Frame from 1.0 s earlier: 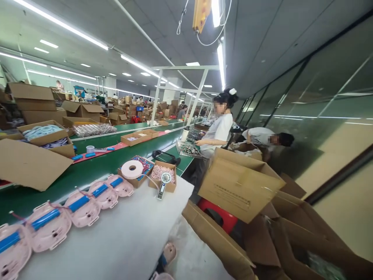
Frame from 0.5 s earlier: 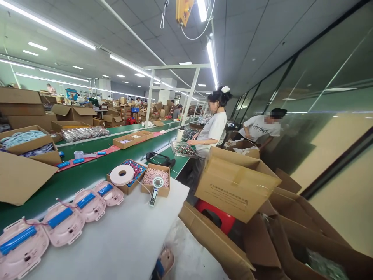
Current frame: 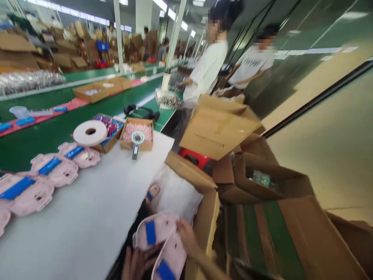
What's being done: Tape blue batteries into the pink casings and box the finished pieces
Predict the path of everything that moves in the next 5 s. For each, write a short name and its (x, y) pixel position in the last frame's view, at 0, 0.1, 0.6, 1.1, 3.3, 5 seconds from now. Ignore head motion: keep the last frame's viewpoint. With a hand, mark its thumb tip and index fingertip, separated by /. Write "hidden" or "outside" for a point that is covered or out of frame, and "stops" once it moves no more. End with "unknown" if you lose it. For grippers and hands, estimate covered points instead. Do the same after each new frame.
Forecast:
pink casing with blue battery: (156, 230) (167, 214) (165, 203) (163, 202) hidden (161, 202)
pink casing with blue battery: (170, 261) (180, 242) (176, 217) (169, 211) hidden (169, 211)
right hand: (177, 216)/(176, 220) (182, 204)/(183, 215) (172, 195)/(174, 198) (173, 196)/(174, 197) outside (127, 275)/(125, 267)

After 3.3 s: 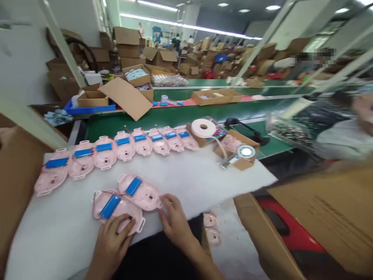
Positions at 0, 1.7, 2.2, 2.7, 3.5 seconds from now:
pink casing with blue battery: (140, 191) (193, 224) (192, 237) (221, 274) (230, 254)
pink casing with blue battery: (119, 212) hidden outside outside (208, 254)
right hand: (160, 208)/(157, 196) (206, 232)/(202, 227) (219, 256)/(217, 249) (238, 252)/(227, 241) (242, 249)/(241, 251)

